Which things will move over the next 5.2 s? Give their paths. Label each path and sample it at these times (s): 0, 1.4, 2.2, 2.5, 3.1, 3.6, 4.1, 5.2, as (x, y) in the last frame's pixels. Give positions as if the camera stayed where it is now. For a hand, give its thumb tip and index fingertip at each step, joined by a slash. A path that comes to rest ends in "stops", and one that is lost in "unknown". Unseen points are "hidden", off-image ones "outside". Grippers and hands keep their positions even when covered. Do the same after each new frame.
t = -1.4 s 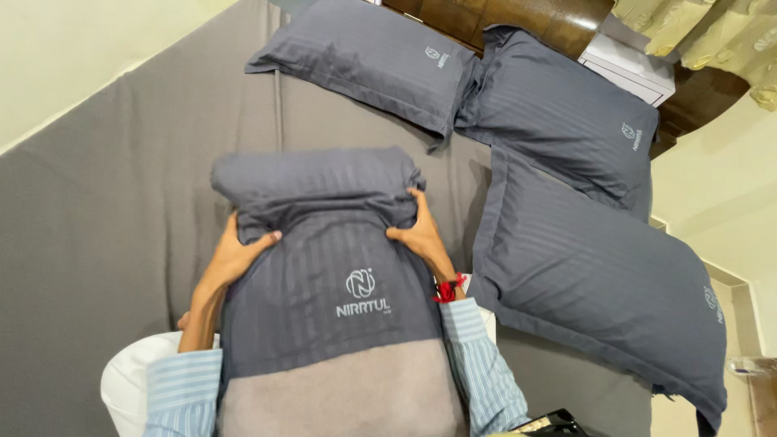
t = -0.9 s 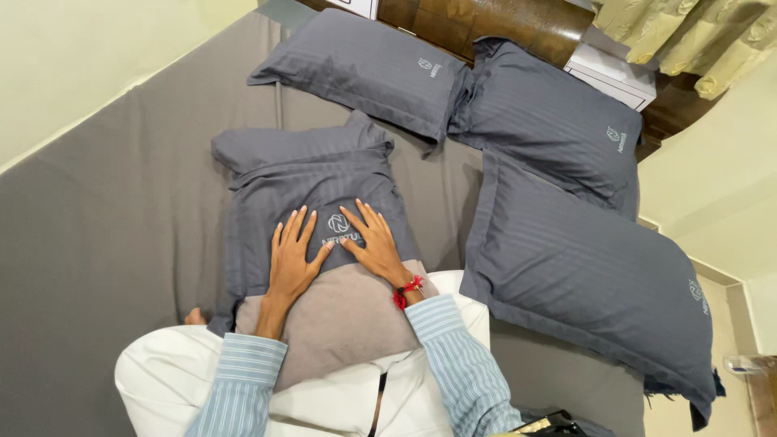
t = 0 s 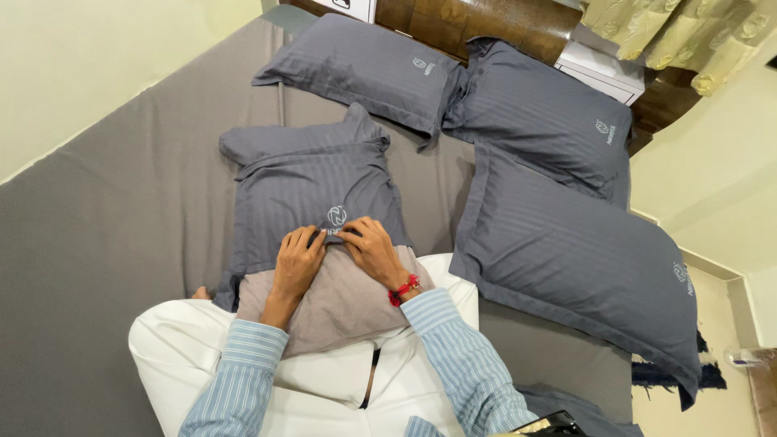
dark grey striped pillowcase with logo: (316, 194) (317, 192) (313, 151) (312, 150) (311, 149) (304, 145) (302, 145) (293, 154)
beige pillow: (334, 301) (329, 305) (321, 249) (321, 240) (320, 232) (317, 221) (316, 226) (330, 234)
left hand: (323, 247)/(321, 231) (250, 272)/(232, 249) (242, 247)/(244, 213) (236, 241)/(232, 218) (246, 234)/(242, 225) (239, 234)/(242, 217) (236, 235)/(241, 218) (264, 236)/(273, 217)
right hand: (345, 245)/(338, 235) (415, 255)/(407, 231) (398, 211)/(396, 208) (397, 213)/(400, 208) (292, 287)/(282, 238) (298, 229)/(274, 199) (289, 242)/(245, 221) (293, 280)/(271, 246)

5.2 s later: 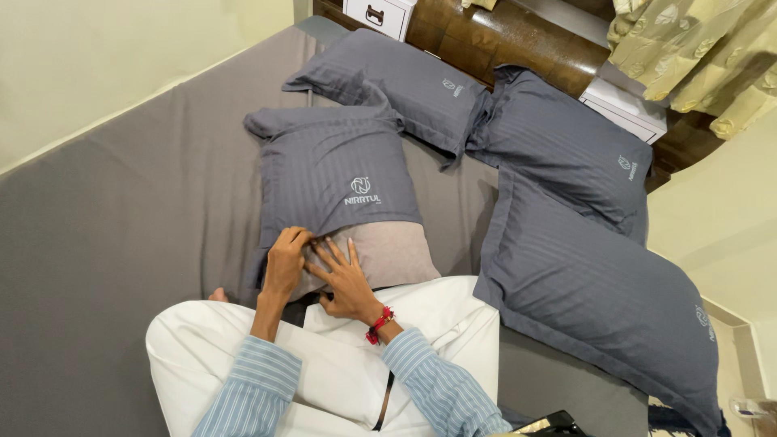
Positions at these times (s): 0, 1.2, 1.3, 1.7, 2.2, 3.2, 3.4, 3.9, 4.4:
dark grey striped pillowcase with logo: (335, 172) (352, 176) (352, 177) (351, 178) (359, 180) (349, 180) (351, 180) (360, 180) (367, 179)
beige pillow: (364, 255) (360, 266) (361, 266) (347, 268) (350, 271) (358, 267) (354, 265) (346, 270) (357, 269)
left hand: (298, 251)/(310, 233) (352, 246)/(354, 233) (366, 242)/(367, 221) (418, 225)/(423, 222) (409, 242)/(416, 236) (404, 272)/(411, 263) (406, 269)/(410, 264) (398, 260)/(405, 255) (394, 259)/(404, 236)
right hand: (323, 298)/(305, 262) (422, 241)/(439, 234) (427, 237)/(433, 244) (420, 238)/(413, 237) (427, 232)/(427, 224) (418, 237)/(418, 229) (425, 236)/(424, 231) (440, 250)/(437, 244) (431, 242)/(432, 230)

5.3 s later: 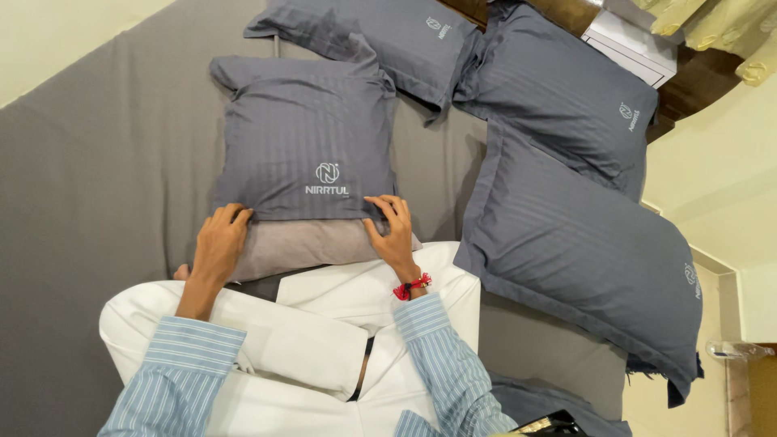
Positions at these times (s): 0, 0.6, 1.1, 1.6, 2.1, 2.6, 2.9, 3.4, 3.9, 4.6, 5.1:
dark grey striped pillowcase with logo: (308, 141) (294, 137) (300, 139) (283, 123) (279, 123) (273, 124) (275, 127) (278, 139) (283, 137) (294, 142) (278, 73)
beige pillow: (313, 245) (298, 244) (299, 241) (285, 217) (292, 218) (301, 227) (294, 230) (292, 244) (293, 249) (312, 244) (316, 195)
left hand: (245, 222)/(250, 210) (227, 223)/(229, 207) (216, 210)/(215, 200) (187, 199)/(192, 189) (190, 200)/(201, 202) (214, 218)/(203, 194) (233, 212)/(230, 196) (241, 222)/(242, 210) (246, 223)/(242, 209) (229, 237)/(201, 195) (248, 153)/(254, 119)
right hand: (365, 220)/(367, 203) (352, 222)/(353, 213) (296, 264)/(296, 224) (260, 218)/(230, 187) (252, 221)/(233, 195) (264, 247)/(238, 219) (285, 212)/(279, 190) (303, 237)/(296, 227) (346, 235)/(335, 225) (389, 215)/(394, 195) (398, 175)/(400, 163)

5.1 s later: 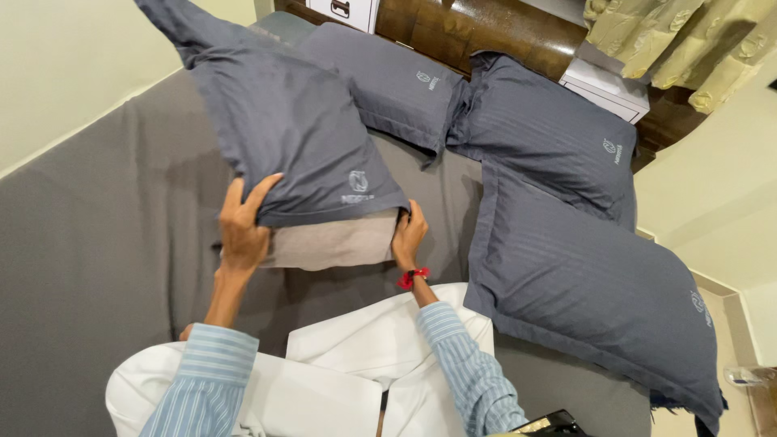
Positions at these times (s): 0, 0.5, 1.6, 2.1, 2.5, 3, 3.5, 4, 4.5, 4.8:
dark grey striped pillowcase with logo: (291, 134) (294, 167) (294, 175) (295, 177) (290, 172) (294, 167) (311, 174) (304, 173) (311, 177) (307, 179)
beige pillow: (328, 243) (311, 261) (315, 267) (310, 265) (307, 263) (308, 258) (305, 262) (315, 262) (317, 269) (323, 269)
left hand: (265, 208)/(272, 178) (231, 269)/(222, 229) (231, 268)/(227, 247) (322, 273)/(325, 256) (370, 249)/(377, 236) (363, 240)/(366, 233) (360, 245)/(361, 240) (358, 271)/(365, 241) (247, 293)/(240, 278) (274, 300)/(280, 271)
right hand: (403, 219)/(405, 208) (389, 234)/(383, 227) (396, 237)/(394, 228) (390, 225)/(387, 226) (382, 224)/(384, 217) (374, 234)/(372, 221) (405, 221)/(406, 219) (404, 232)/(405, 227) (382, 249)/(387, 217) (376, 269)/(379, 219)

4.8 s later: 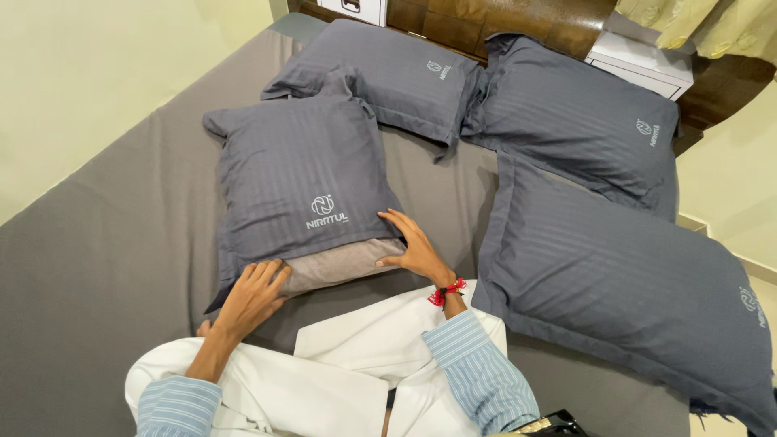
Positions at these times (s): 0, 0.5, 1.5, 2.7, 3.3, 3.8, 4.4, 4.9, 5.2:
dark grey striped pillowcase with logo: (306, 176) (307, 173) (306, 174) (308, 184) (326, 256) (336, 300) (334, 293) (327, 290) (329, 289)
beige pillow: (325, 266) (319, 256) (305, 262) (330, 278) (356, 371) (397, 413) (432, 411) (428, 404) (434, 399)
left hand: (279, 297)/(284, 269) (268, 276)/(270, 274) (307, 289)/(317, 271) (263, 274)/(254, 252) (215, 362)/(235, 332) (308, 257)/(292, 235) (323, 258)/(313, 250) (311, 248)/(300, 251) (305, 243)/(295, 256)
right hand: (378, 265)/(380, 214) (380, 270)/(380, 211) (367, 261)/(361, 216) (394, 254)/(383, 231) (457, 313)/(451, 311) (371, 236)/(368, 220) (372, 245)/(370, 243) (377, 229)/(378, 231) (395, 226)/(390, 227)

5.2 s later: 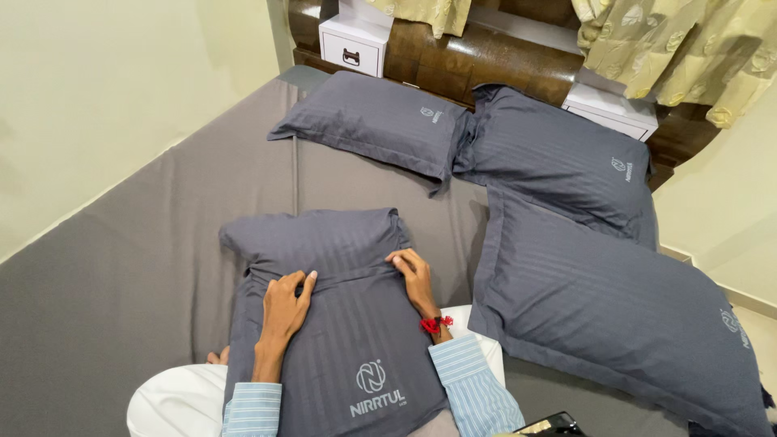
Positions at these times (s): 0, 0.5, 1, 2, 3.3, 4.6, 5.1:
beige pillow: (437, 427) (437, 427) (446, 425) hidden hidden (448, 426) outside
left hand: (314, 273)/(303, 286) (309, 274)/(304, 278) (395, 253)/(383, 240) (400, 255)/(397, 249) (387, 271)/(389, 261) (342, 253)/(337, 246) (286, 270)/(285, 258)
right hand: (396, 258)/(391, 260) (402, 254)/(398, 258) (406, 255)/(392, 254) (424, 249)/(397, 248) (399, 262)/(408, 255) (386, 260)/(386, 259) (341, 259)/(340, 249)

